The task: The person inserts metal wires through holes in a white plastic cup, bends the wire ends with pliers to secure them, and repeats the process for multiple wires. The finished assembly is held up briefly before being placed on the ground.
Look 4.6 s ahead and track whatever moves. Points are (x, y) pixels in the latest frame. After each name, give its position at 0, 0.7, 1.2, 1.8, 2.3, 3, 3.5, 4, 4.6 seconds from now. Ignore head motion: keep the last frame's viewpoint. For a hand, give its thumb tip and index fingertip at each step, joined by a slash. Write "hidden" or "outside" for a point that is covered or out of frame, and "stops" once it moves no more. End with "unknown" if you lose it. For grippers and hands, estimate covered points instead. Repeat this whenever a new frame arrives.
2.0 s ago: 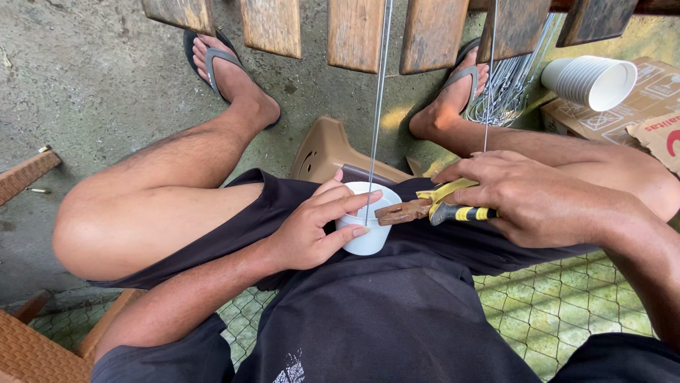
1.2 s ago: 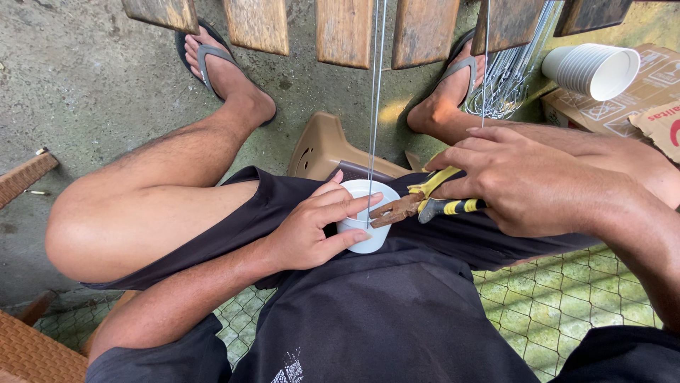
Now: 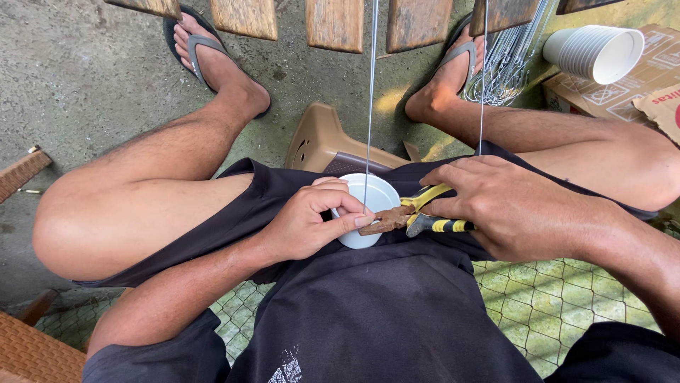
pliers with yellow and black handles: (409, 214) (409, 217) (410, 217) (407, 219) (408, 224) (406, 223) (408, 224) (406, 223) (409, 231)
right hand: (478, 226)/(426, 213) (466, 229)/(420, 211) (473, 222)/(427, 213) (463, 228)/(422, 215) (461, 236)/(427, 218) (455, 232)/(426, 222) (465, 233)/(427, 218) (457, 233)/(433, 219) (457, 242)/(440, 227)

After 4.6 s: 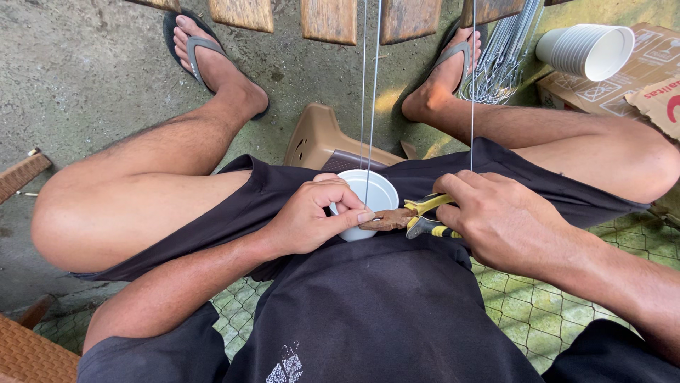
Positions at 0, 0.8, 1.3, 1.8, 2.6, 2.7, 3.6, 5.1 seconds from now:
white plastic cup: (365, 204) (363, 207) (361, 206) (361, 206) (361, 206) (362, 206) (364, 204) (344, 231)
three-strand metal wire hanger: (376, 59) (375, 63) (373, 63) (371, 64) (371, 65) (372, 66) (376, 64) (347, 54)
left hand: (365, 218)/(364, 216) (362, 219)/(361, 218) (362, 219)/(358, 218) (361, 218)/(358, 217) (357, 218)/(356, 218) (354, 223)/(356, 220) (353, 220)/(360, 216) (293, 205)/(324, 207)

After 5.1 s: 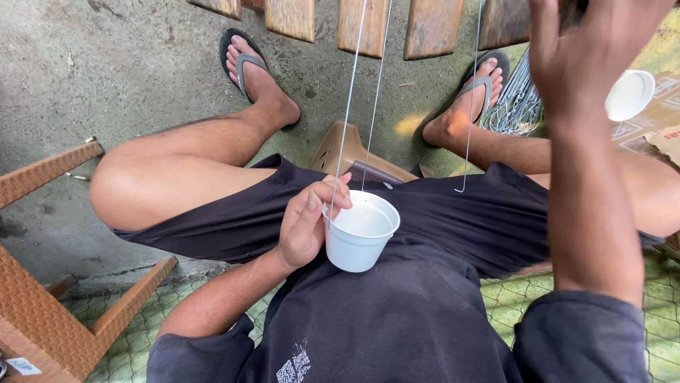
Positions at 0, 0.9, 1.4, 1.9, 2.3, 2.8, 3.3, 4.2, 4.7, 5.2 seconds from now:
white plastic cup: (359, 232) (353, 217) (371, 198) (387, 208) (398, 216) (395, 213) (390, 209) stops
three-strand metal wire hanger: (380, 69) outside (475, 30) (445, 59) (459, 59) (455, 68) (443, 64) (438, 61) stops
left hand: (314, 200)/(343, 208) (322, 173)/(336, 182) (333, 144)/(363, 154) (349, 155)/(372, 167) (323, 163)/(380, 152) (389, 223)/(385, 200) (385, 214)/(379, 204) stops

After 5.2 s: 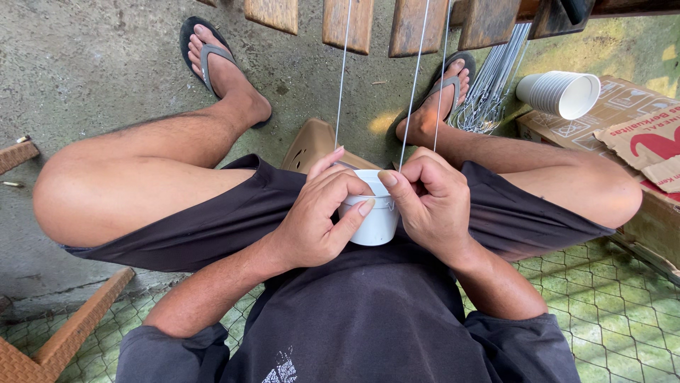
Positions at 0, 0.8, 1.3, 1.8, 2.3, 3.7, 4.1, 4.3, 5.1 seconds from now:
white plastic cup: (372, 207) (375, 210) (379, 205) (377, 204) (372, 203) (368, 204) (360, 207) (358, 206) (349, 215)
three-strand metal wire hanger: (420, 59) (420, 60) (427, 64) (429, 63) (414, 63) (412, 17) (421, 1) (415, 1) outside
left hand: (367, 208)/(366, 199) (373, 219)/(368, 204) (382, 215)/(376, 204) (381, 213)/(376, 204) (375, 211)/(371, 204) (364, 212)/(374, 201) (356, 206)/(366, 195) (353, 206)/(363, 194) (351, 212)/(356, 190)
right hand: (382, 174)/(402, 187) (391, 204)/(412, 181) (402, 206)/(411, 210) (405, 205)/(411, 209) (393, 206)/(402, 208) (383, 206)/(394, 196) (373, 200)/(385, 194) (371, 200)/(383, 191) (380, 117)/(364, 102)

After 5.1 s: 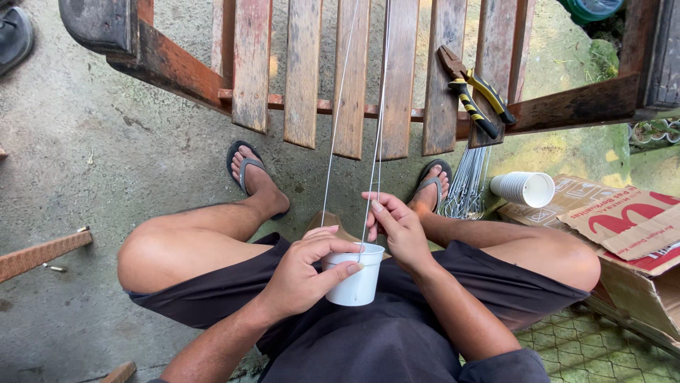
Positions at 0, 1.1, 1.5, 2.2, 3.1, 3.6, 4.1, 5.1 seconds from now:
white plastic cup: (353, 273) (368, 269) (365, 268) (361, 275) stops
three-strand metal wire hanger: (380, 117) (390, 160) (391, 158) (385, 137) (392, 121) (396, 122) (398, 119) (398, 117)
left hand: (355, 270)/(358, 254) (362, 277)/(364, 262) (359, 273)/(361, 258) (363, 280)/(359, 268) (361, 277)/(360, 267) (359, 279)/(362, 270) (361, 276)/(366, 271) (361, 275)/(362, 268)
right hand: (376, 205)/(364, 195) (372, 272)/(379, 262) (376, 267)/(376, 262) (371, 274)/(375, 270) (369, 272)/(372, 265) stops

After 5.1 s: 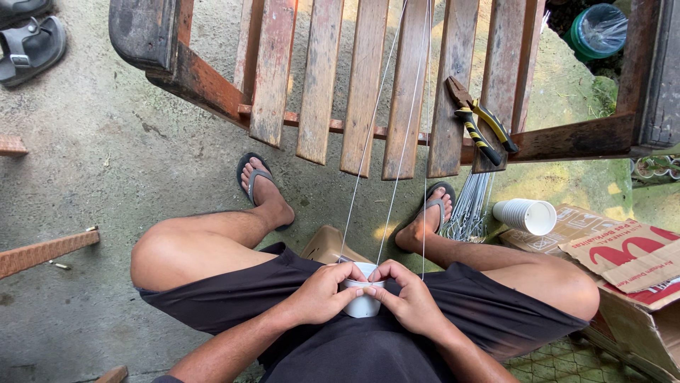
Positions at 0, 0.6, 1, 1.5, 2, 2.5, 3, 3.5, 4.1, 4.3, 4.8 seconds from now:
white plastic cup: (362, 290) (365, 289) (365, 289) (369, 291) (368, 290) (371, 301) (374, 307) (376, 306) stops
three-strand metal wire hanger: (406, 140) (407, 142) (410, 145) (415, 147) (414, 145) (417, 176) (416, 202) stops
left hand: (362, 291)/(363, 284) (366, 293)/(369, 285) (366, 293)/(367, 286) (371, 298)/(375, 290) (369, 295)/(370, 287) (369, 306)/(377, 295) (379, 305)/(386, 299) (382, 301)/(385, 299) (383, 297)/(387, 295) stops
right hand: (369, 289)/(373, 282) (373, 286)/(390, 281) (375, 290)/(382, 290) (381, 293)/(380, 296) (379, 296)/(381, 301) (394, 309)/(393, 310) (397, 310)/(395, 310) (397, 310)/(396, 311) (399, 305)/(396, 308) stops

